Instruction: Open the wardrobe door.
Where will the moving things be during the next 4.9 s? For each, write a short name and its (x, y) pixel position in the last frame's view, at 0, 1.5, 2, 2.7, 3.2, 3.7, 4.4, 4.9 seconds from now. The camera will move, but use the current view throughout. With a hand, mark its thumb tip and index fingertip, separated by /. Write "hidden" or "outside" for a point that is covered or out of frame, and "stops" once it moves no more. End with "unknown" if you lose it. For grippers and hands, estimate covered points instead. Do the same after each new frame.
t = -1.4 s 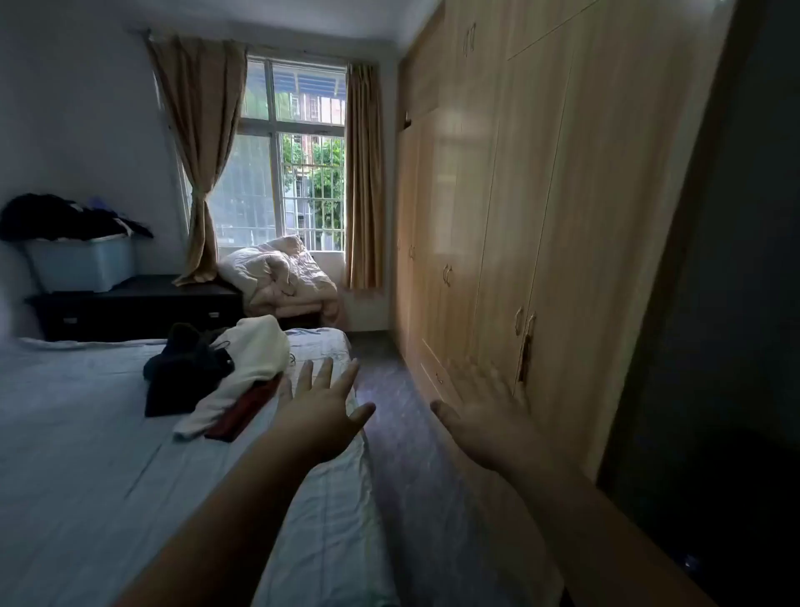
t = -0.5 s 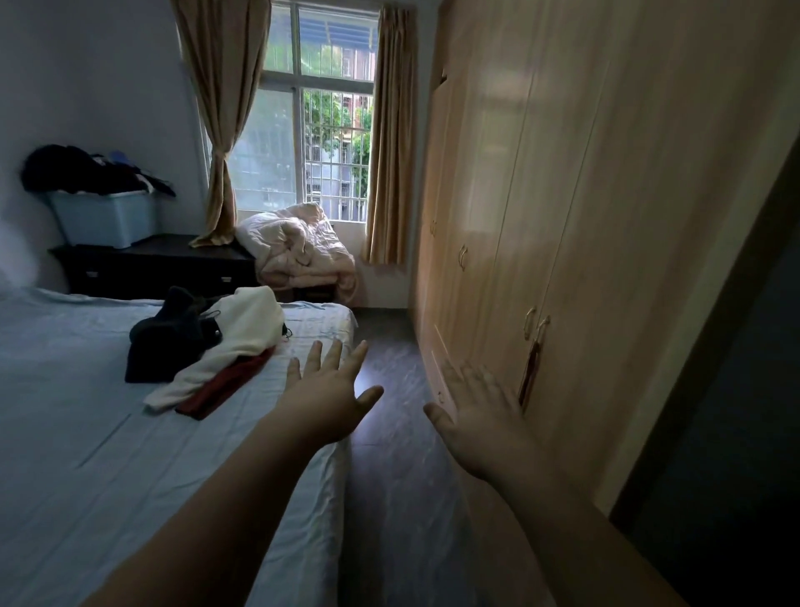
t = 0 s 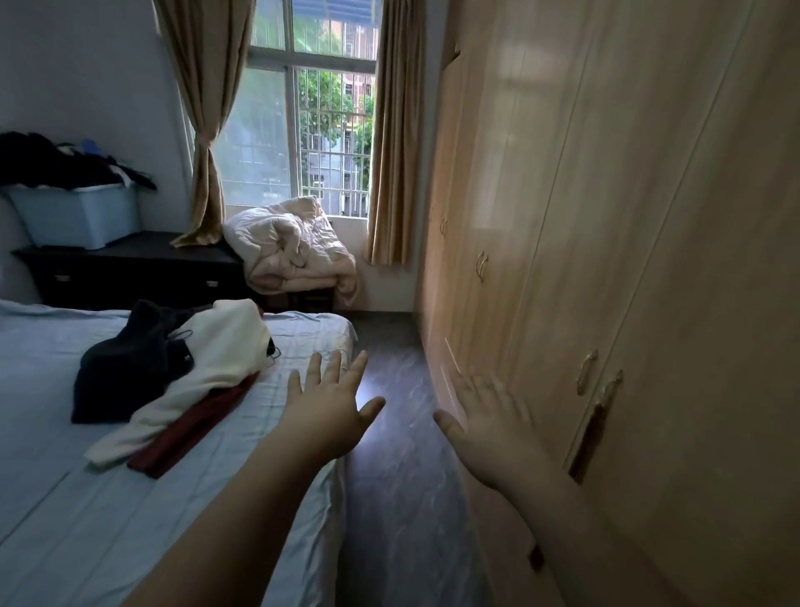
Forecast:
left hand: (382, 390)/(364, 344) (377, 245)/(368, 233) (387, 233)/(381, 223) (382, 218)/(378, 211) (390, 212)/(389, 206) (401, 211)/(400, 205) (416, 212)/(424, 207) (426, 219)/(436, 214)
right hand: (438, 404)/(457, 364) (396, 248)/(403, 239) (402, 235)/(408, 229) (396, 218)/(401, 214) (398, 211)/(404, 207) (406, 210)/(411, 207) (414, 213)/(424, 213) (423, 219)/(435, 221)

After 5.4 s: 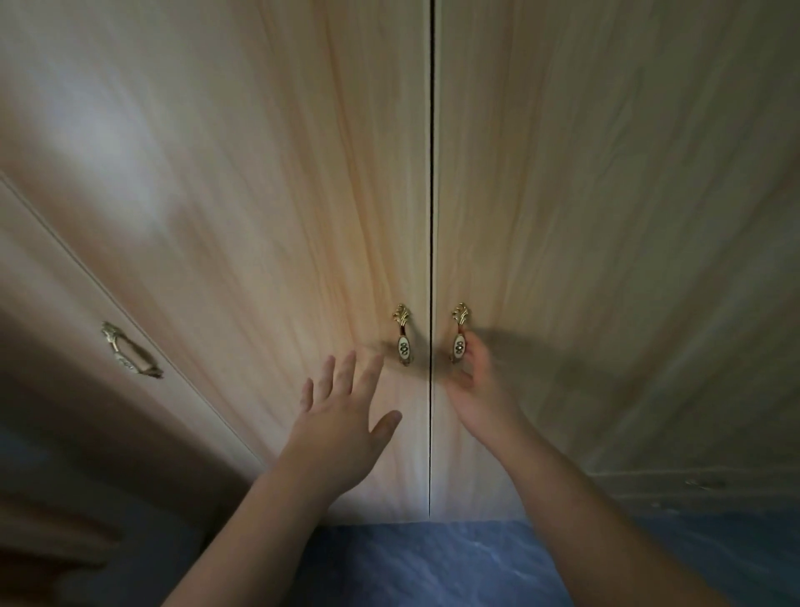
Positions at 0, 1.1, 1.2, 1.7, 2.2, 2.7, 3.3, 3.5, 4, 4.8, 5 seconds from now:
wooden wardrobe door with brass handle: (588, 263) outside outside hidden hidden hidden hidden hidden hidden hidden hidden
wooden wardrobe door with brass handle: (275, 250) (275, 250) (275, 250) (275, 250) (274, 257) (275, 312) outside outside outside stops
left hand: (397, 404)/(376, 348) outside outside (521, 591)/(494, 485) (423, 377)/(393, 321) (412, 451)/(387, 411) outside outside outside unknown
right hand: (439, 363)/(447, 328) outside outside outside/(628, 540) (471, 460)/(485, 394) (451, 566)/(451, 477) outside outside outside unknown

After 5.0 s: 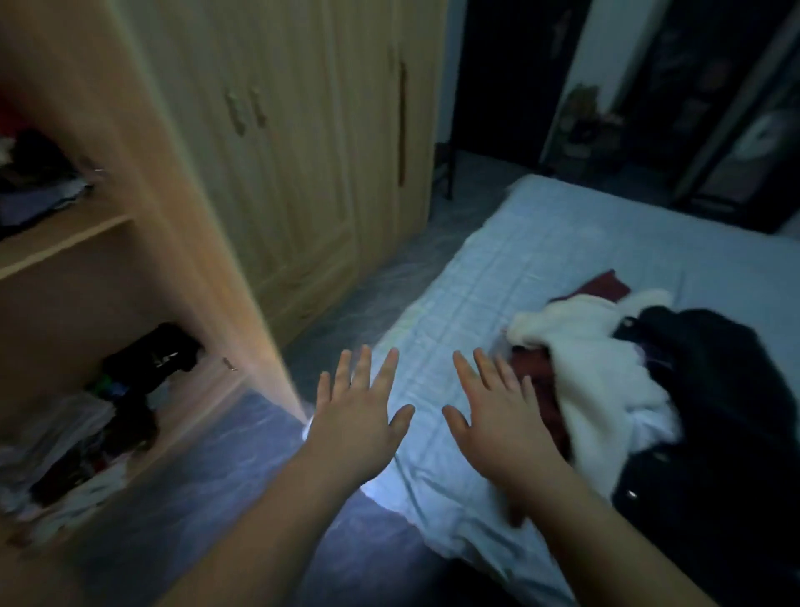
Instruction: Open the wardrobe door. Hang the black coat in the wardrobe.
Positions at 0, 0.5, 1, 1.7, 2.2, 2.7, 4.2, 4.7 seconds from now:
black coat on purple hanger: (719, 426) (719, 426) (719, 426) (719, 426) (746, 414) (756, 379) outside outside
left hand: (414, 399)/(393, 342) (581, 381)/(572, 331) (614, 344)/(616, 307) (664, 373)/(674, 347) (645, 364)/(653, 337) (675, 337)/(692, 299) outside outside
right hand: (443, 400)/(460, 347) (608, 406)/(627, 367) (625, 344)/(652, 330) (680, 379)/(694, 362) (670, 388)/(668, 385) (788, 326)/(788, 340) outside outside

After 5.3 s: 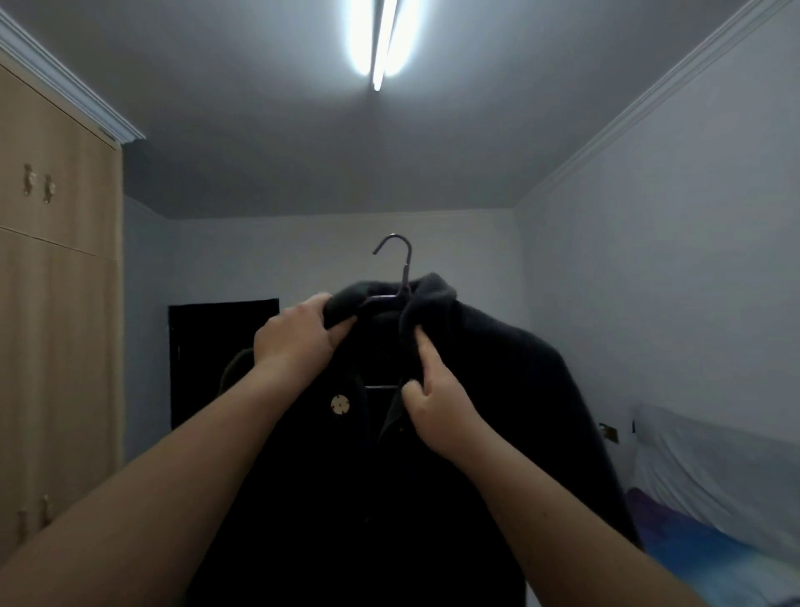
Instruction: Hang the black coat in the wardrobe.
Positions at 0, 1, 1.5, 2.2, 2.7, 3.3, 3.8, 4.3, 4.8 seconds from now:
black coat on purple hanger: (400, 463) (391, 560) (401, 561) outside outside hidden hidden hidden hidden
left hand: (356, 313)/(338, 309) (333, 399)/(326, 393) (348, 434)/(332, 391) (204, 475)/(208, 423) outside unknown
right hand: (408, 385)/(413, 325) (422, 402)/(417, 396) (413, 396)/(418, 399) (299, 483)/(293, 430) (0, 490)/outside unknown

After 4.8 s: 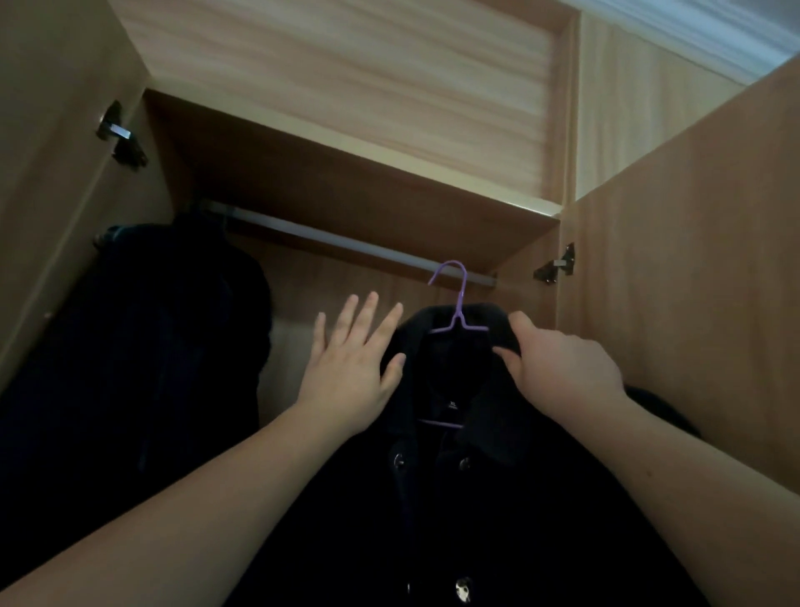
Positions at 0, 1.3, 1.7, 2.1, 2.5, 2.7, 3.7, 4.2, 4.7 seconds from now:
black coat on purple hanger: (456, 501) (482, 370) (484, 404) (482, 442) stops
left hand: (400, 350)/(396, 300) (416, 325)/(417, 299) (423, 358)/(423, 332) (412, 450)/(407, 419) (366, 543)/(365, 508) (336, 561)/(331, 529) outside/(353, 584) outside outside
right hand: (498, 339)/(514, 330) (491, 297)/(493, 292) (474, 320)/(487, 299) (442, 454)/(445, 418) (369, 526)/(370, 488) (346, 554)/(347, 524) outside outside unknown

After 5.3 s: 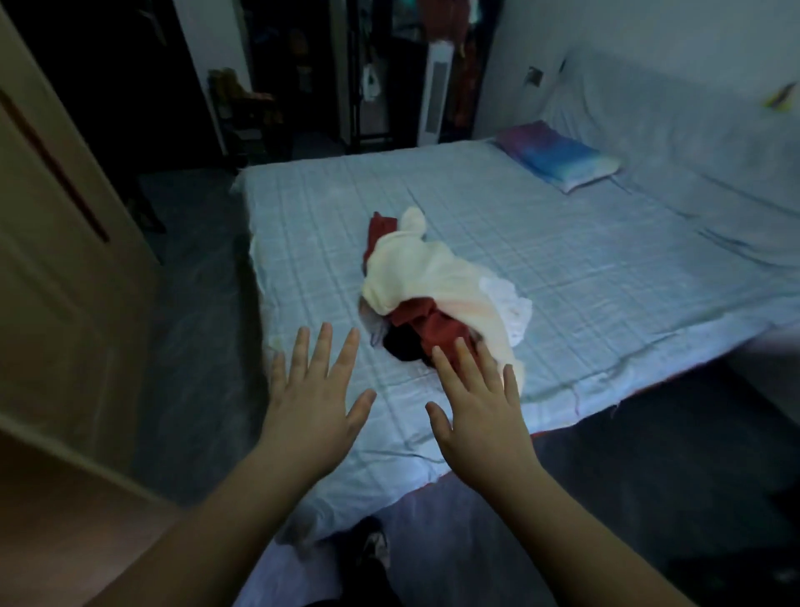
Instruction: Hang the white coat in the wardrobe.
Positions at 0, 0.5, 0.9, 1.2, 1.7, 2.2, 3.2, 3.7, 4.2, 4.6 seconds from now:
white coat on red hanger: (425, 275) (425, 275) (425, 275) (420, 275) (420, 274) (428, 267) (470, 238) (478, 204) (411, 133) (353, 104)
left hand: (372, 388)/(350, 328) (401, 280)/(385, 251) (366, 292)/(343, 270) (372, 302)/(346, 281) (399, 308)/(376, 285) (417, 303)/(397, 281) (442, 178)/(429, 141) (480, 74)/(485, 62) outside outside
right hand: (430, 402)/(439, 347) (439, 306)/(443, 275) (416, 293)/(409, 273) (405, 300)/(404, 289) (435, 284)/(422, 276) (459, 258)/(454, 257) (526, 192)/(512, 182) (582, 103)/(574, 96) outside outside

